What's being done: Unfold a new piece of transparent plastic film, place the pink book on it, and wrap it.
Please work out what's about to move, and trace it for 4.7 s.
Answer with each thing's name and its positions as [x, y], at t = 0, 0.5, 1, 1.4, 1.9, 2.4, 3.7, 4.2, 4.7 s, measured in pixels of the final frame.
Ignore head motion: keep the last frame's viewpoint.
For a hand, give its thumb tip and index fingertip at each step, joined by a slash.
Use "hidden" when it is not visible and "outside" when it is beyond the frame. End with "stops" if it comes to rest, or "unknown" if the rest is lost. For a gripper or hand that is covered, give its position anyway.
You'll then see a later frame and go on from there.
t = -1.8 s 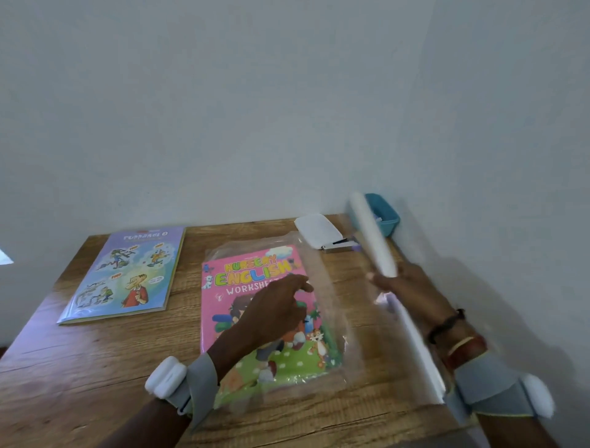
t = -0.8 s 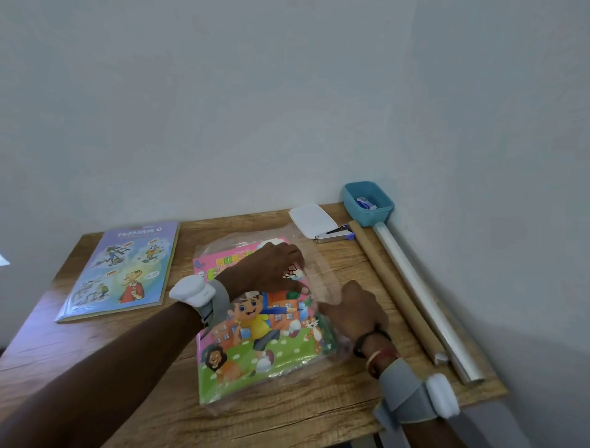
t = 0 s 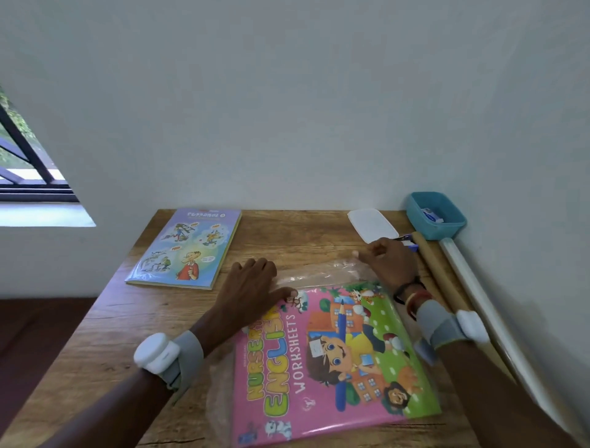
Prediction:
pink English worksheets book: [324, 356] [326, 354] [328, 352] [311, 343] [310, 344] [311, 336] stops
transparent plastic film sheet: [318, 348] [322, 347] [323, 344] [308, 335] [305, 336] [308, 331] stops
left hand: [297, 292]/[272, 278] [303, 289]/[278, 265] [264, 286]/[252, 280] [242, 270]/[238, 267] [252, 291]/[236, 268] [269, 281]/[267, 267] [223, 277]/[225, 291] [228, 276]/[233, 283] [227, 274]/[229, 290]
right hand: [356, 255]/[370, 260] [379, 271]/[391, 277] [386, 269]/[392, 272] [367, 260]/[369, 263] [353, 253]/[360, 260] [369, 238]/[372, 248] [340, 257]/[356, 257] [370, 224]/[374, 240] [351, 220]/[371, 242]

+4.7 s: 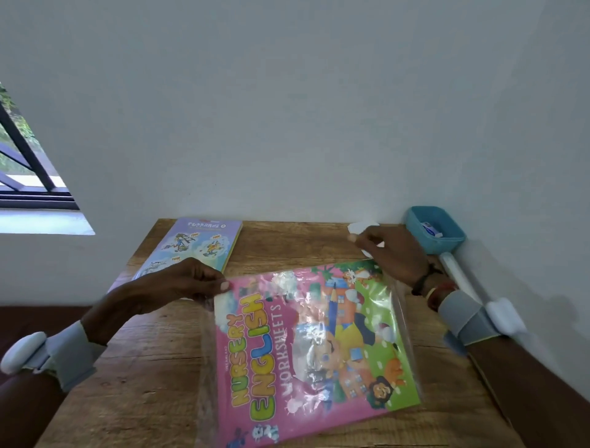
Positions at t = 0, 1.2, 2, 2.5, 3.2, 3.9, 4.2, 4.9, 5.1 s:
pink English worksheets book: [312, 349] [304, 363] [309, 359] [311, 354] [309, 355] [303, 355] [302, 356] [296, 340] [314, 332]
transparent plastic film sheet: [309, 347] [300, 358] [304, 351] [306, 347] [304, 349] [299, 351] [299, 352] [294, 338] [313, 332]
left hand: [228, 286]/[230, 304] [294, 277]/[292, 276] [303, 273]/[295, 275] [233, 297]/[227, 296] [233, 296]/[228, 294] [280, 292]/[271, 293] [277, 293]/[272, 293] [248, 287]/[242, 297] [259, 336]/[255, 350]
right hand: [352, 234]/[373, 256] [285, 299]/[288, 297] [336, 292]/[348, 284] [350, 292]/[366, 289] [348, 285]/[363, 280] [364, 306]/[379, 313] [382, 326]/[394, 326] [304, 301]/[314, 297] [272, 294]/[273, 286]

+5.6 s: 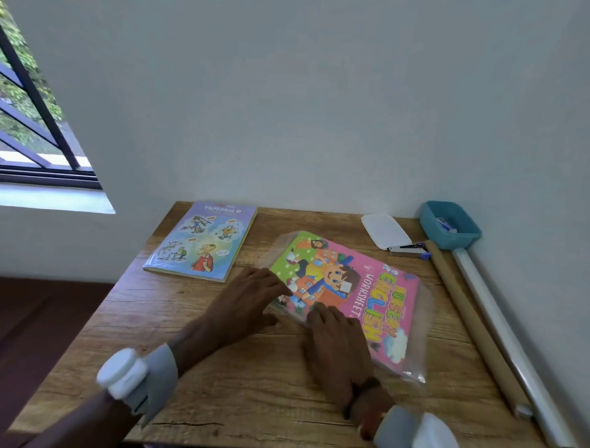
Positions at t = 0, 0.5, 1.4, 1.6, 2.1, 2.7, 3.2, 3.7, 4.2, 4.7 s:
pink English worksheets book: [346, 291] [332, 285] [327, 338] [330, 327] [330, 328] [331, 327] [330, 326] [330, 324] [331, 317] [332, 317]
transparent plastic film sheet: [347, 294] [338, 289] [327, 332] [328, 321] [328, 324] [330, 322] [329, 321] [329, 320] [331, 309] [332, 315]
left hand: [277, 327]/[288, 295] [285, 296]/[273, 292] [255, 275]/[244, 284] [255, 300]/[244, 303] [255, 305]/[244, 306] [254, 285]/[246, 295] [264, 270]/[254, 271] [258, 263]/[258, 267] [261, 243]/[256, 249] [262, 230]/[258, 262]
right hand: [307, 349]/[315, 330] [350, 319]/[359, 321] [321, 270]/[341, 275] [323, 261]/[340, 267] [382, 266]/[389, 285] [396, 279]/[400, 281] [401, 277]/[404, 288] [375, 253]/[386, 270] [396, 232]/[393, 240] [386, 233]/[384, 244]

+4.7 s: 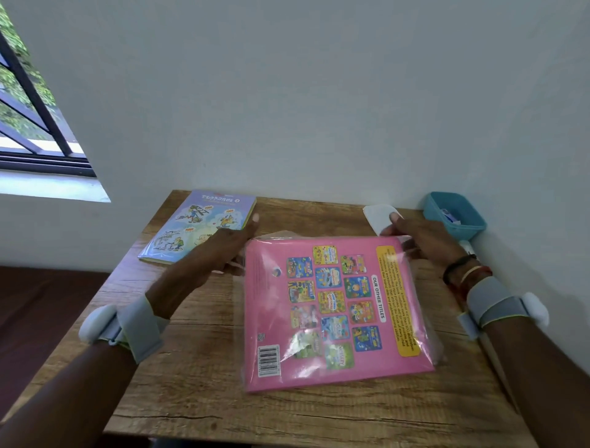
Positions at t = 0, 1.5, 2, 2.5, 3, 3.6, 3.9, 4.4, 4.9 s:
pink English worksheets book: [332, 309] [336, 313] [316, 315] [317, 314] [319, 313] [314, 307] [317, 303] [317, 298] [316, 307]
transparent plastic film sheet: [332, 308] [335, 312] [317, 319] [317, 318] [320, 317] [315, 311] [317, 308] [318, 303] [317, 311]
left hand: [260, 220]/[256, 254] [315, 302]/[301, 286] [311, 276]/[292, 255] [301, 274]/[286, 259] [297, 248]/[290, 249] [286, 241]/[278, 241] [291, 238]/[281, 240] [300, 240]/[283, 236] [298, 240]/[291, 238]
right hand: [389, 225]/[386, 236] [319, 284]/[340, 262] [353, 298]/[381, 308] [311, 263]/[316, 250] [312, 253]/[313, 246] [281, 311]/[292, 285] [254, 385]/[261, 336] [252, 374]/[251, 356] [293, 277]/[306, 263]

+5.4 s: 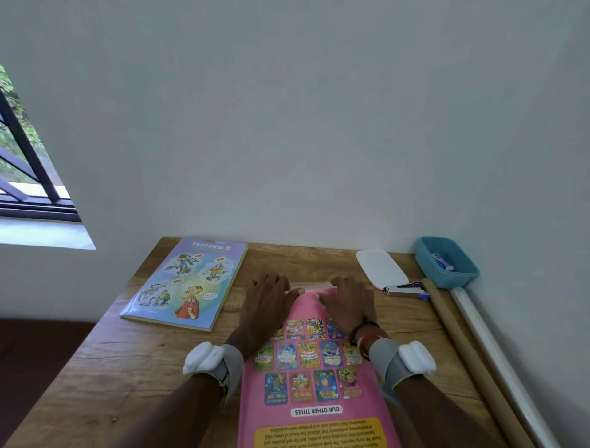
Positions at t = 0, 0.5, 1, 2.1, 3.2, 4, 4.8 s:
pink English worksheets book: [312, 368] [315, 359] [311, 360] [308, 378] [320, 388] [316, 380] [306, 394]
transparent plastic film sheet: [312, 369] [315, 361] [311, 363] [308, 378] [326, 389] [322, 379] [307, 388]
left hand: [300, 290]/[285, 296] [304, 275]/[285, 293] [292, 284]/[282, 295] [304, 289]/[300, 293] [288, 337]/[291, 314] [257, 340]/[245, 327] [291, 349]/[288, 329]
right hand: [319, 292]/[332, 282] [326, 273]/[334, 279] [338, 274]/[342, 288] [329, 307]/[335, 297] [284, 345]/[295, 314] [274, 362]/[282, 343] [303, 344]/[295, 313]

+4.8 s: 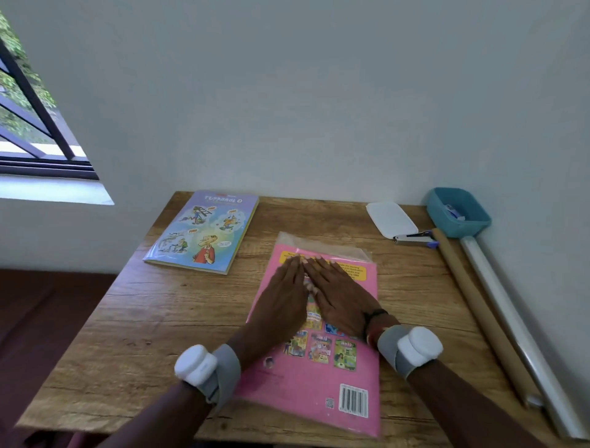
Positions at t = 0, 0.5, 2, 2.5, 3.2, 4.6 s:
left hand: [302, 290]/[299, 274] [302, 279]/[296, 256] [289, 242]/[276, 249] [301, 231]/[281, 233] [279, 223]/[280, 232] [279, 234]/[268, 250]
right hand: [313, 285]/[306, 258] [339, 263]/[355, 242] [320, 264]/[337, 250] [294, 243]/[309, 247] [328, 243]/[352, 251] [338, 252]/[355, 255]

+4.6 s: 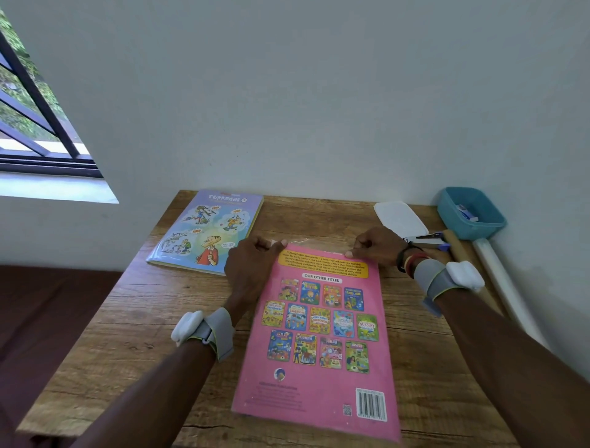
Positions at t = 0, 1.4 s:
left hand: [284, 236]/[272, 252] [293, 259]/[276, 248]
right hand: [345, 254]/[362, 258] [346, 277]/[373, 260]

